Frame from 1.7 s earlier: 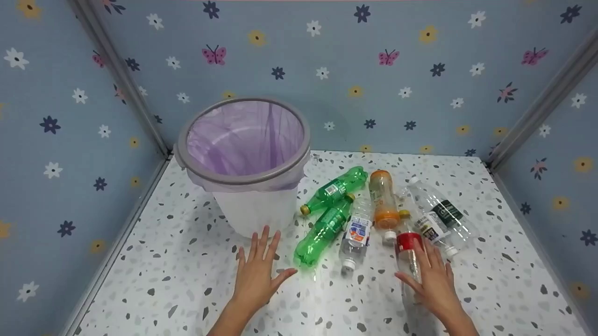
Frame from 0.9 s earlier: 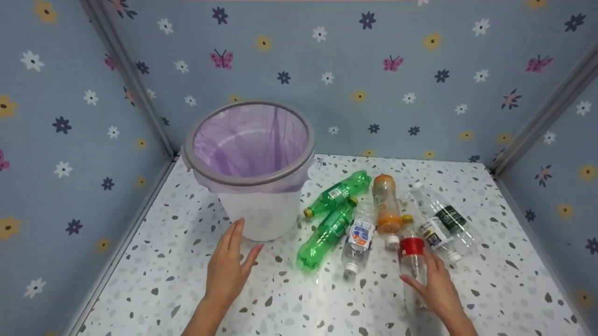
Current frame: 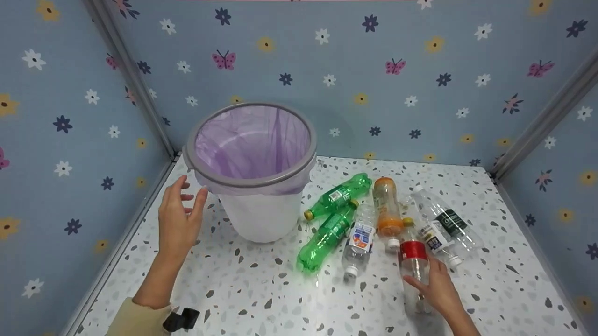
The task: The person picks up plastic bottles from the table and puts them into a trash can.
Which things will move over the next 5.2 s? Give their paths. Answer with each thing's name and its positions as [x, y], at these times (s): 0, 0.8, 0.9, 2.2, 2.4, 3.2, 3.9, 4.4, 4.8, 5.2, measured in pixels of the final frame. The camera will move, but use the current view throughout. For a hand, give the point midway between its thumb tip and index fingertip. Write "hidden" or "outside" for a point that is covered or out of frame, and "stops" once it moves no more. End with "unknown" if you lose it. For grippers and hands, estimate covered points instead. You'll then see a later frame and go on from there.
clear bottle with red label and yellow cap: [415, 266] [415, 267] [415, 266] [420, 264] [422, 261] [417, 232] [398, 198] [374, 178] [348, 159] [324, 148]
left hand: [190, 179] [181, 135] [183, 131] [188, 137] stops
right hand: [409, 259] [409, 258] [408, 259] [416, 258] [418, 255] [411, 226] [393, 196] [369, 172] [344, 152] [319, 139]

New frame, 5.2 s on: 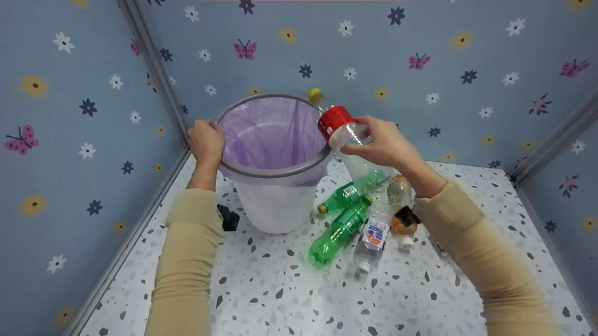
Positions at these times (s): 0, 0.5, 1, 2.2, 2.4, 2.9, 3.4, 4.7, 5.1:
clear bottle with red label and yellow cap: [347, 140] [315, 113] [297, 104] [262, 162] stops
right hand: [340, 132] [310, 108] [290, 97] [274, 123] [277, 125] [293, 127] [328, 136] [362, 200] [372, 208]

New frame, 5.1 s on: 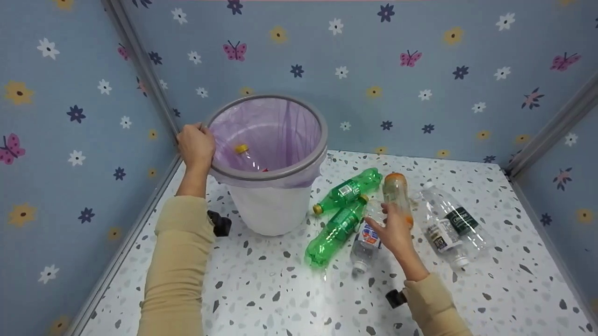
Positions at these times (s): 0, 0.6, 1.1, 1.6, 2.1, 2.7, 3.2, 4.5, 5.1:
clear bottle with blue, white and orange label: [368, 238] [368, 238] [368, 238] [370, 237] [369, 237] [371, 233] [371, 223] [362, 165] [336, 133]
right hand: [367, 207] [371, 215] [367, 219] [365, 222] [366, 226] [369, 224] [368, 214] [361, 160] [336, 131]

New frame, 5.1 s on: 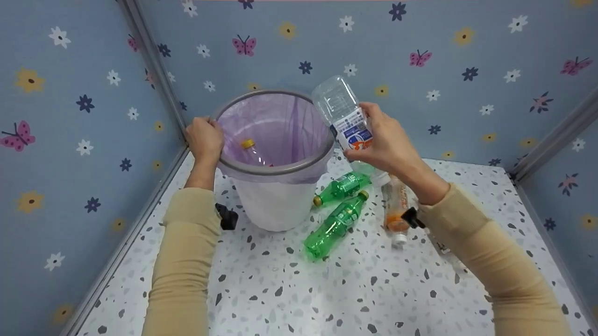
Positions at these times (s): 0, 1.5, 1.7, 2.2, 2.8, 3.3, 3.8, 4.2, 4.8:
clear bottle with blue, white and orange label: [351, 129] [280, 95] [281, 105] [284, 154] stops
right hand: [346, 128] [275, 93] [274, 101] [276, 113] [286, 118] [310, 119] [338, 130] [355, 149] [380, 174]

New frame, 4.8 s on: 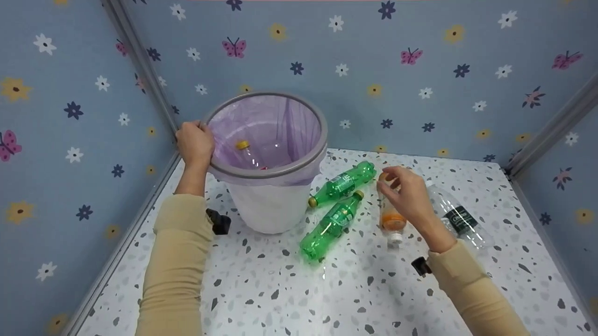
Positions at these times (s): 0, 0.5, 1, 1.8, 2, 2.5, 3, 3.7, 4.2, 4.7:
clear bottle with white and black label: [433, 231] [433, 231] [433, 231] [433, 231] [436, 229] [435, 229] [434, 228] [435, 227] [428, 214] [412, 200]
right hand: [373, 174] [391, 191] [407, 206] [431, 220] [434, 222] [434, 228] [437, 230] [434, 229] [432, 217] [424, 199]

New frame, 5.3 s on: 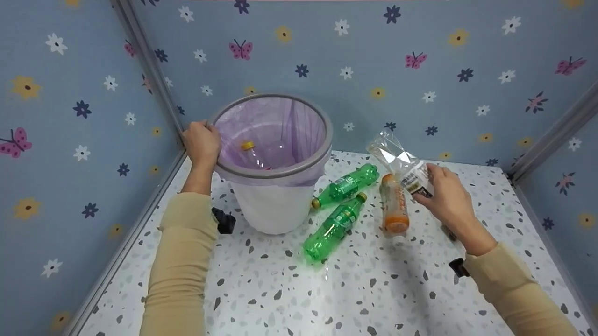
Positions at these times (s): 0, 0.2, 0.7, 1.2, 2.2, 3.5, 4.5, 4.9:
clear bottle with white and black label: [407, 170] [399, 161] [377, 136] [345, 122] [288, 105] [289, 154] stops
right hand: [415, 177] [408, 169] [387, 146] [357, 130] [298, 111] [282, 118] [321, 125] [341, 139]

